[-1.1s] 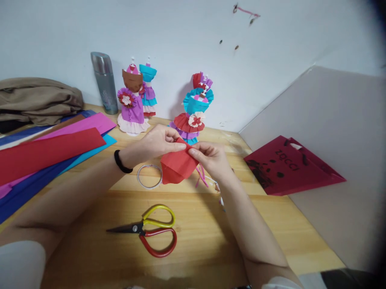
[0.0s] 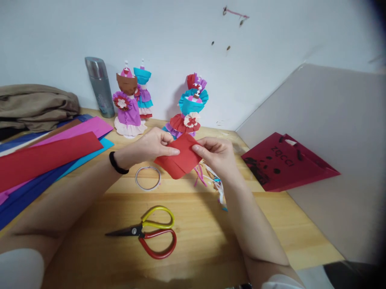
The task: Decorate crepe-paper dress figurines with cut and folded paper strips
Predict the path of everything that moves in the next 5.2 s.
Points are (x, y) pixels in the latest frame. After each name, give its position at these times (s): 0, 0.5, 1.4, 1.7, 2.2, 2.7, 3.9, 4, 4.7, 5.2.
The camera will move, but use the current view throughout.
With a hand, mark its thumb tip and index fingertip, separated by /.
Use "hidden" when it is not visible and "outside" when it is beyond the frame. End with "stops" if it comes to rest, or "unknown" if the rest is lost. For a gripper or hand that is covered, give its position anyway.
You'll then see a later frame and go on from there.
short red crepe-paper strip: (179, 157) (173, 168) (199, 137) (192, 133) (150, 151) (155, 157) (150, 150) (151, 149) (154, 157) (155, 157)
scissors with red and yellow handles: (145, 230) (145, 230) (145, 230) (145, 230) (145, 230) (144, 233) (190, 177) (190, 177) (191, 179) (191, 181)
left hand: (180, 153)/(171, 155) (178, 158)/(160, 152) unknown
right hand: (190, 147)/(191, 150) (200, 150)/(199, 148) (232, 130)/(229, 129) (224, 129)/(222, 128) (176, 149)/(176, 147) (153, 238)/(145, 225) (188, 185)/(181, 179) (192, 185)/(179, 177) unknown

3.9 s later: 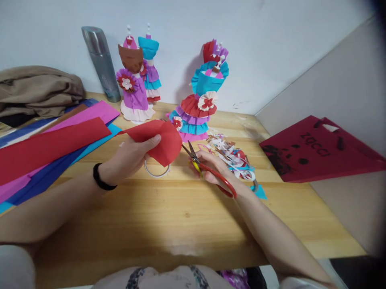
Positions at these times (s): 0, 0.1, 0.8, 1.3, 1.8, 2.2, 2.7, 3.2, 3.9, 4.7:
short red crepe-paper strip: (159, 136) (160, 136) (164, 144) (164, 144) (164, 144) (163, 144) (162, 145) (164, 147) (164, 150) (164, 153)
scissors with red and yellow handles: (203, 166) (203, 166) (204, 169) (204, 171) (203, 170) (202, 171) (201, 169) (202, 172) (198, 174) (198, 174)
left hand: (167, 134)/(164, 125) (165, 132)/(165, 125) (171, 141)/(175, 136) (170, 141)/(172, 136) (170, 142)/(171, 136) (169, 142)/(170, 137) (171, 150)/(171, 142) (171, 152)/(171, 141) unknown

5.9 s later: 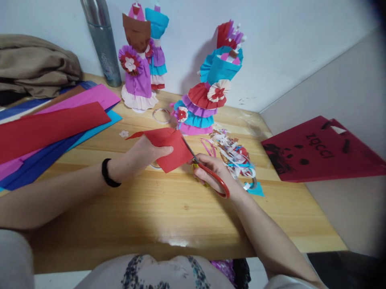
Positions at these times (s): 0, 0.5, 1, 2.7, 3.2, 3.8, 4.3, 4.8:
short red crepe-paper strip: (166, 143) (168, 144) (169, 145) (171, 150) (172, 150) (173, 149) (173, 152) (173, 153)
left hand: (176, 148)/(178, 142) (176, 147)/(177, 145) (177, 149)/(178, 146) (177, 156)/(177, 157) (181, 156)/(182, 154) (181, 155)/(182, 153) (182, 159)/(186, 156) (183, 160)/(184, 157)
right hand: (192, 170)/(189, 168) (189, 172)/(189, 168) (197, 172)/(189, 169) (190, 173)/(192, 173) stops

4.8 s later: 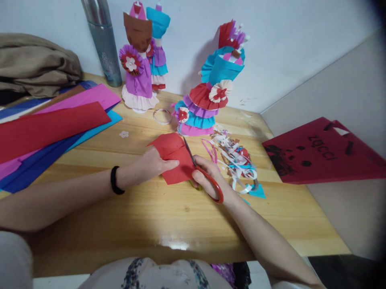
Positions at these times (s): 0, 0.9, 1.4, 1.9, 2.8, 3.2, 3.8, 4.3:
short red crepe-paper strip: (174, 154) (173, 153) (172, 153) (174, 154) (174, 154) (175, 154) (158, 116) (148, 102)
scissors with red and yellow handles: (198, 169) (199, 169) (198, 169) (200, 169) (200, 168) (202, 168) (205, 171) (158, 207)
left hand: (184, 161)/(185, 158) (183, 162)/(186, 158) (182, 161)/(183, 160) (184, 162)/(187, 155) (182, 163)/(188, 152) (183, 164)/(190, 151) (167, 121)/(164, 108) (162, 106)/(156, 92)
right hand: (192, 172)/(194, 176) (193, 171)/(192, 174) (192, 170)/(192, 174) (195, 171)/(191, 174) (195, 169)/(193, 173) (194, 168)/(195, 173) (188, 176)/(190, 170) (170, 200)/(158, 190)

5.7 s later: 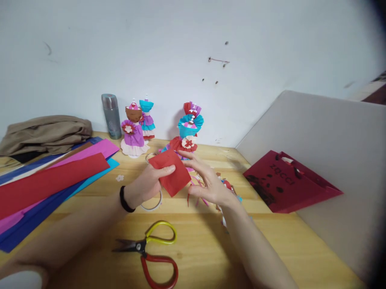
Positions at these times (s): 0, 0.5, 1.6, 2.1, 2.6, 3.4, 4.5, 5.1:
short red crepe-paper strip: (171, 171) (175, 186) (185, 185) (181, 185) (185, 173) (184, 160) (188, 164) (190, 165)
left hand: (179, 165)/(180, 156) (184, 180)/(185, 172) (187, 185)/(195, 170) (184, 173)/(186, 177) (170, 162)/(171, 158) (166, 148)/(168, 149) (167, 148)/(166, 149) (166, 149)/(159, 145)
right hand: (187, 195)/(176, 164) (184, 190)/(176, 160) (185, 176)/(192, 182) (188, 176)/(197, 183) (198, 170)/(205, 176) (205, 160)/(208, 164) (211, 160)/(211, 165) (210, 162)/(210, 162)

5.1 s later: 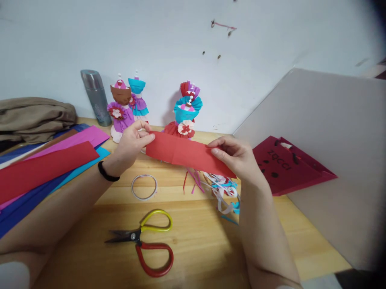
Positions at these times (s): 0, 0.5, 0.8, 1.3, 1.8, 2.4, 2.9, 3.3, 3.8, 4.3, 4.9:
short red crepe-paper strip: (186, 153) (185, 151) (184, 151) (184, 151) (183, 152) (181, 153) (183, 155) (181, 156) (181, 158) (181, 162) (178, 167)
left hand: (158, 136)/(151, 131) (158, 136)/(149, 131) (155, 135)/(147, 131) (155, 134)/(156, 132) (157, 137)/(155, 132) (153, 135)/(154, 131) (151, 137)/(150, 136) (153, 135)/(150, 139) (159, 143)/(157, 143) (157, 153)/(155, 154) (150, 160)/(153, 164)
right hand: (208, 149)/(208, 149) (207, 147)/(206, 141) (206, 149)/(205, 145) (204, 152)/(201, 143) (207, 149)/(204, 150) (209, 151)/(201, 150) (211, 152)/(207, 156) (203, 153)/(207, 158) (203, 153)/(201, 156) (206, 157)/(201, 160) (207, 162)/(197, 163)

